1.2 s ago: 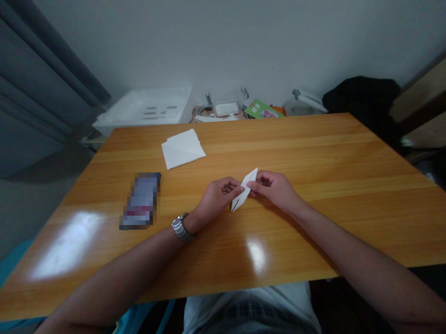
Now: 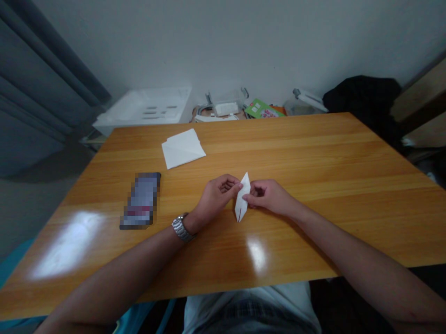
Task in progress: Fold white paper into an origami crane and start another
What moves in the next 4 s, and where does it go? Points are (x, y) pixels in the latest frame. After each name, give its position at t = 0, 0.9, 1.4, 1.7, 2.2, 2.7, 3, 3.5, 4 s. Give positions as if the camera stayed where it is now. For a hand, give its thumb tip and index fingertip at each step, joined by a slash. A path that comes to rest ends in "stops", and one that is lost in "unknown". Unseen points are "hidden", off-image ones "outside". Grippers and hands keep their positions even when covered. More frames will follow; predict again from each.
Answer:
folded white origami paper: (242, 197) (243, 201) (243, 197) (243, 199) (242, 185) (242, 182) (245, 181) (250, 182) (240, 177)
left hand: (244, 185)/(240, 187) (244, 186)/(239, 190) (241, 182)/(234, 188) (237, 178)/(233, 191) (232, 174)/(232, 184) (229, 172)/(231, 184) (217, 169)/(224, 172) (246, 202)/(251, 185) (244, 195)/(244, 179)
right hand: (242, 199)/(253, 201) (240, 202)/(251, 207) (240, 198)/(249, 204) (240, 200)/(246, 205) (245, 186)/(244, 188) (249, 183)/(246, 185) (250, 182)/(248, 182) (253, 181)/(250, 180) (244, 193)/(240, 173)

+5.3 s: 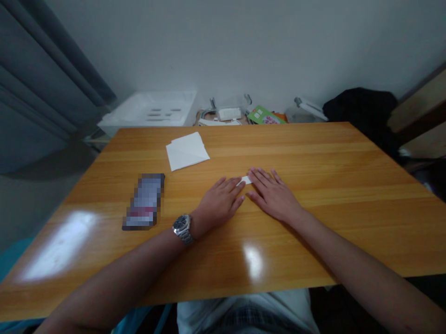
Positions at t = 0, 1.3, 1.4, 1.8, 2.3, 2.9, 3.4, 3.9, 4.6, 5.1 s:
folded white origami paper: (245, 180) (242, 182) (244, 185) (243, 191) (244, 193) (244, 193) stops
left hand: (244, 198)/(247, 184) (243, 204)/(244, 191) (243, 205)/(246, 193) (238, 200)/(242, 189) (239, 201)/(245, 187) (238, 200)/(246, 188) (242, 198)/(244, 192) (239, 197)/(241, 195) stops
right hand: (249, 194)/(247, 173) (251, 196)/(243, 180) (250, 197)/(242, 183) (252, 200)/(241, 187) (252, 197)/(244, 195) (251, 198)/(244, 198) (250, 195)/(244, 193) (248, 198)/(242, 195) (248, 194)/(244, 194) (247, 191)/(245, 194)

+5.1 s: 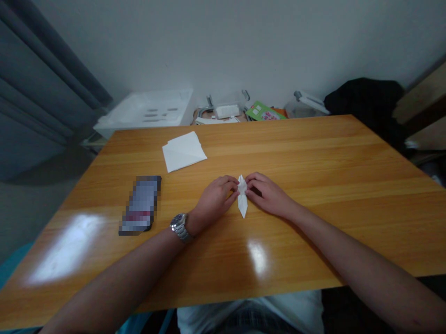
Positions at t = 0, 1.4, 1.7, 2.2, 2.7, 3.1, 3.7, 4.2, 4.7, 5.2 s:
folded white origami paper: (242, 196) (242, 196) (241, 195) (241, 195) (242, 194) (242, 192) (237, 191) (235, 188) (240, 187) (240, 189)
right hand: (246, 191)/(245, 194) (246, 191)/(248, 194) (246, 190)/(248, 193) (245, 189)/(248, 190) (246, 188)/(246, 184) (248, 188)/(246, 189) (247, 195)/(241, 190) (247, 196)/(241, 189) (249, 190)/(245, 187) (249, 191)/(246, 191)

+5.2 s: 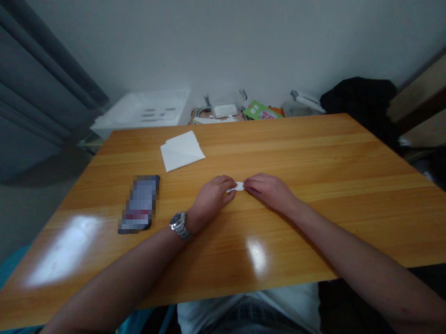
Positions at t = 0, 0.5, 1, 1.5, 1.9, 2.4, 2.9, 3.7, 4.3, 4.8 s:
left hand: (235, 191)/(237, 188) (239, 201)/(243, 190) (237, 201)/(244, 189) (238, 201)/(245, 190) (238, 203)/(245, 192) (238, 204)/(246, 192) stops
right hand: (246, 189)/(244, 190) (251, 184)/(248, 186) (250, 187)/(244, 182) (250, 187)/(246, 187) (251, 187)/(246, 188) (249, 190)/(244, 186) (247, 200)/(241, 184) (245, 203)/(241, 183) (253, 193)/(250, 172) (245, 203)/(239, 182)

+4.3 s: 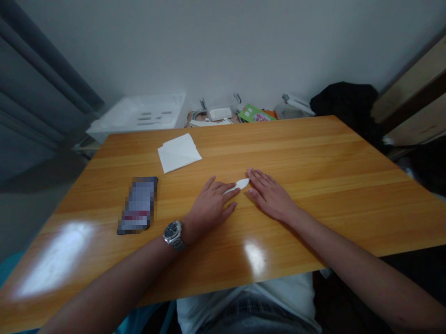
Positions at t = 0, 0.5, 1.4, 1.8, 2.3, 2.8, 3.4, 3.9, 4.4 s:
left hand: (236, 203)/(241, 191) (237, 203)/(242, 191) (239, 202)/(244, 193) (235, 196)/(238, 191) (234, 192)/(233, 190) (232, 188)/(234, 183) (235, 196)/(241, 189) (234, 192)/(238, 186) (233, 192)/(238, 185)
right hand: (248, 192)/(246, 172) (241, 202)/(235, 182) (243, 201)/(235, 183) (239, 191)/(236, 188) (240, 192)/(236, 189) (244, 183)/(241, 183) (244, 183)/(241, 181) (242, 190)/(236, 186) (244, 190)/(235, 186)

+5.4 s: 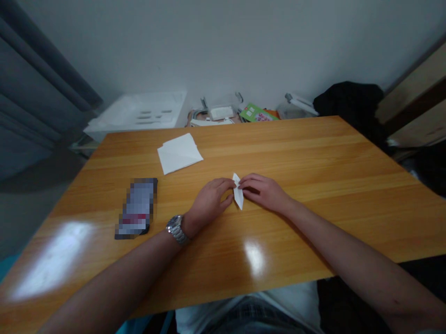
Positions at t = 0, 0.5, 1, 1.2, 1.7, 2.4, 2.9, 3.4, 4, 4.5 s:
folded white origami paper: (238, 192) (237, 193) (236, 191) (236, 186) (237, 185) (236, 184) stops
right hand: (243, 191)/(238, 192) (243, 193)/(237, 193) (241, 194)/(238, 195) (242, 193)/(239, 195) (239, 192)/(239, 193) (238, 190)/(236, 185) (238, 188)/(234, 176) (240, 189)/(237, 180) stops

